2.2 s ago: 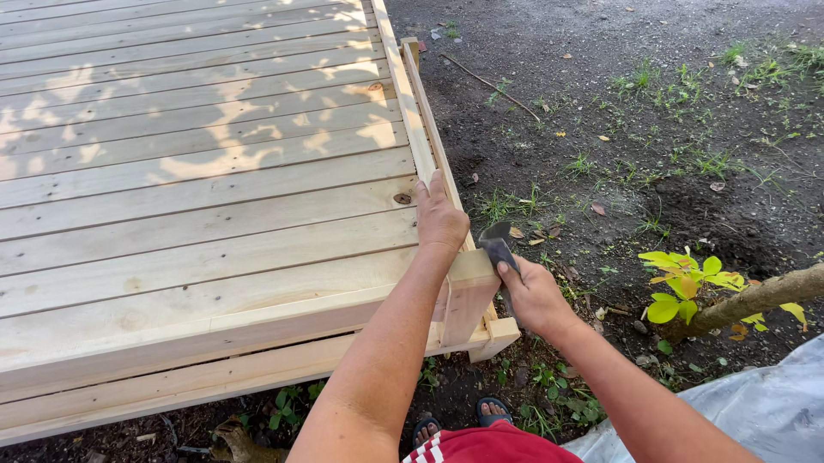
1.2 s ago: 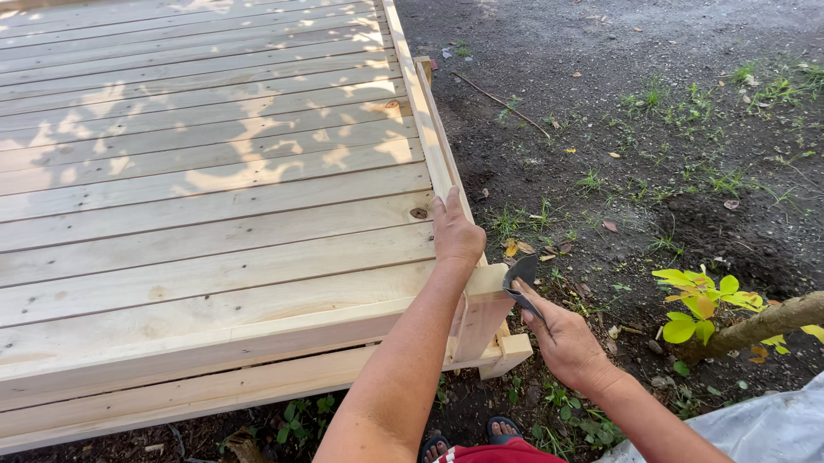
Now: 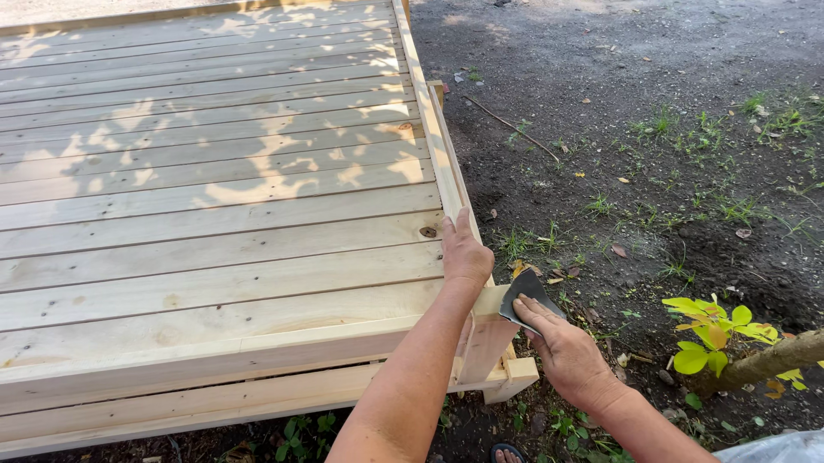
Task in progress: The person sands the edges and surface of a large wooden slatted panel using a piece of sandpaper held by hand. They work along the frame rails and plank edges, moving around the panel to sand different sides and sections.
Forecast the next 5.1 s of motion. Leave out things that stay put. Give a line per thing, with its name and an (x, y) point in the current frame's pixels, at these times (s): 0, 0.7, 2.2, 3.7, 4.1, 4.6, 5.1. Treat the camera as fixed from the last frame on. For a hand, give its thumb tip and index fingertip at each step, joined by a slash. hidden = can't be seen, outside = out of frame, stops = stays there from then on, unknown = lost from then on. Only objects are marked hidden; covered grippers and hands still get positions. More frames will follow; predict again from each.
dark gray sandpaper sheet: (528, 295) (526, 300) (529, 297) (509, 265) (473, 236) (402, 256) (428, 237)
left hand: (477, 248)/(463, 208) (477, 249)/(461, 208) (478, 247)/(464, 206) (478, 239)/(461, 205) (435, 209)/(448, 192) (388, 241)/(388, 227) (452, 258)/(446, 251)
right hand: (530, 329)/(518, 298) (525, 315)/(523, 297) (529, 318)/(525, 306) (514, 286)/(510, 270) (504, 216)/(493, 206) (425, 224)/(416, 211) (449, 247)/(438, 254)

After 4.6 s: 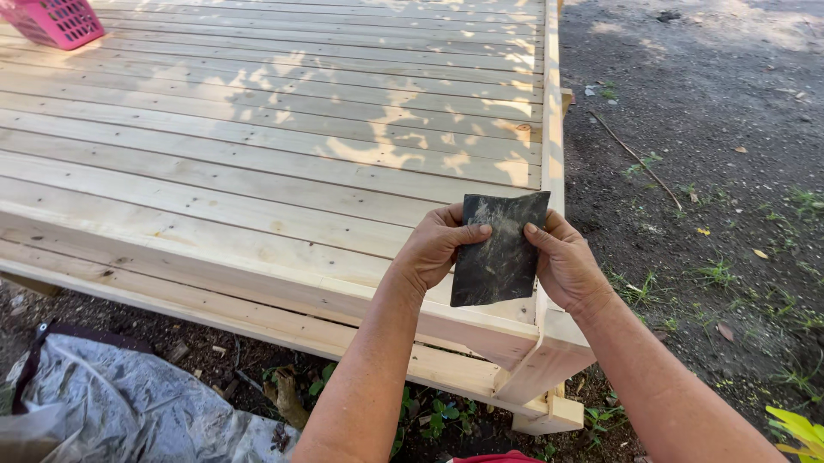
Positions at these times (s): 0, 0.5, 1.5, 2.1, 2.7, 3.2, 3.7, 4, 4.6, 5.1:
dark gray sandpaper sheet: (497, 248) (527, 238) (500, 359) (501, 357) (496, 358) (495, 372) (492, 368) (490, 376) (489, 361) (486, 369)
left hand: (490, 229)/(493, 217) (545, 266)/(540, 257) (523, 378)/(528, 365) (520, 376)/(526, 363) (516, 375)/(520, 364) (514, 378)/(518, 367) (510, 380)/(515, 369) (508, 384)/(512, 373) (504, 387)/(510, 374) (502, 391)/(508, 378)
right hand: (529, 224)/(523, 210) (545, 254)/(531, 258) (491, 301)/(477, 298) (468, 297)/(457, 302) (467, 314)/(459, 315) (447, 318)/(462, 321) stops

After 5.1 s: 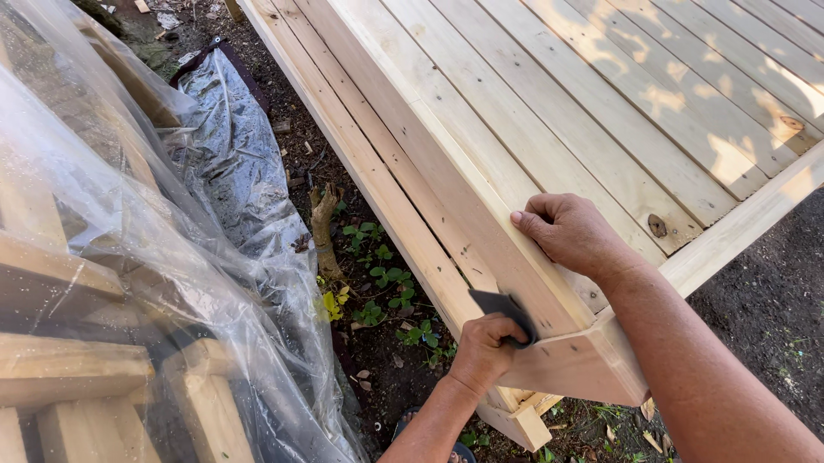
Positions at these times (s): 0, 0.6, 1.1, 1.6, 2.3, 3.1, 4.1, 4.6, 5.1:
dark gray sandpaper sheet: (505, 314) (494, 317) (510, 310) (515, 310) (487, 312) (489, 318) (520, 306) (512, 310) (521, 306)

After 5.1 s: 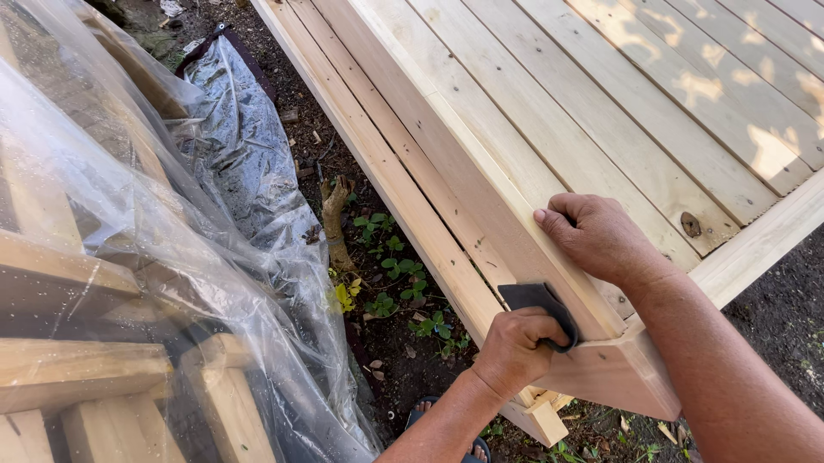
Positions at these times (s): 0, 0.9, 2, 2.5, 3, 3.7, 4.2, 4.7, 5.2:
dark gray sandpaper sheet: (542, 310) (508, 319) (515, 317) (518, 317) (526, 317) (512, 317) (519, 316) (507, 317) (535, 310)
left hand: (538, 346)/(557, 344) (509, 346)/(525, 341) (519, 346)/(535, 340) (525, 339)/(540, 334) (533, 341)/(550, 336) (517, 342)/(532, 336) (522, 342)/(539, 336) (516, 341)/(531, 338) (535, 341)/(552, 340)

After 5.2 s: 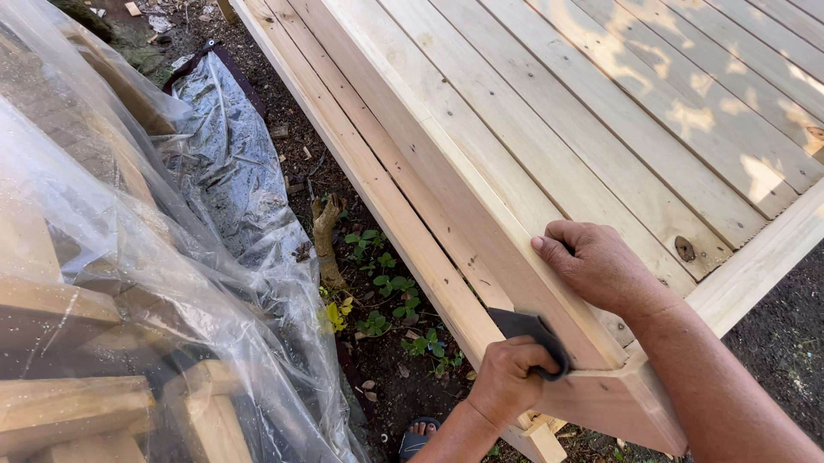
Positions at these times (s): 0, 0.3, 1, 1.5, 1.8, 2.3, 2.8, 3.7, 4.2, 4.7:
dark gray sandpaper sheet: (533, 337) (536, 340) (509, 345) (572, 333) (563, 340) (562, 333) (579, 359) (508, 322) (485, 239) (467, 232)
left hand: (534, 369)/(551, 368) (536, 372)/(553, 370) (512, 372)/(527, 368) (596, 374)/(616, 369) (609, 366)/(628, 358) (653, 361)/(644, 349) (618, 380)/(572, 332) (519, 327)/(525, 318) (511, 254)/(487, 218) (488, 241)/(479, 222)
right hand: (535, 239)/(548, 256) (534, 240)/(544, 257) (532, 243)/(542, 258) (533, 240)/(544, 252) (549, 231)/(551, 250) (618, 196)/(606, 209) (610, 192)/(599, 206) (581, 207)/(573, 226) (579, 209)/(570, 228) (567, 217)/(558, 237)

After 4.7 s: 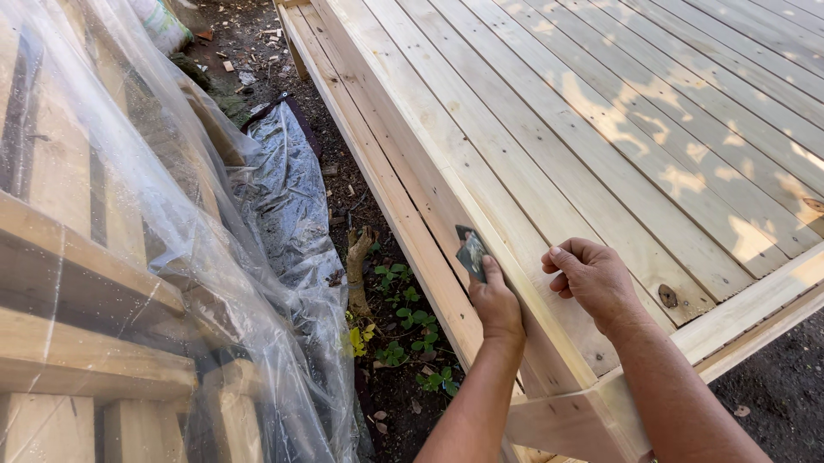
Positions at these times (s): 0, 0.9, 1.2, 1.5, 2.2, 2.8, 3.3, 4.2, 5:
dark gray sandpaper sheet: (474, 255) (465, 238) (513, 297) (492, 279) (495, 290) (469, 240) (460, 235) (455, 245) (458, 252)
left hand: (489, 262)/(486, 249) (477, 240)/(493, 244) (528, 301)/(510, 274) (509, 290)/(523, 286) (509, 294)/(517, 287) (480, 240)/(483, 229) (472, 233)/(493, 233) (464, 245)/(478, 248) (463, 254)/(475, 257)
right hand: (554, 248)/(546, 264) (542, 257)/(537, 271) (542, 255)/(540, 270) (537, 260)/(534, 274) (536, 257)/(537, 272) (535, 261)/(536, 275) (518, 243)/(520, 249) (514, 236)/(510, 237) (514, 237)/(510, 238)

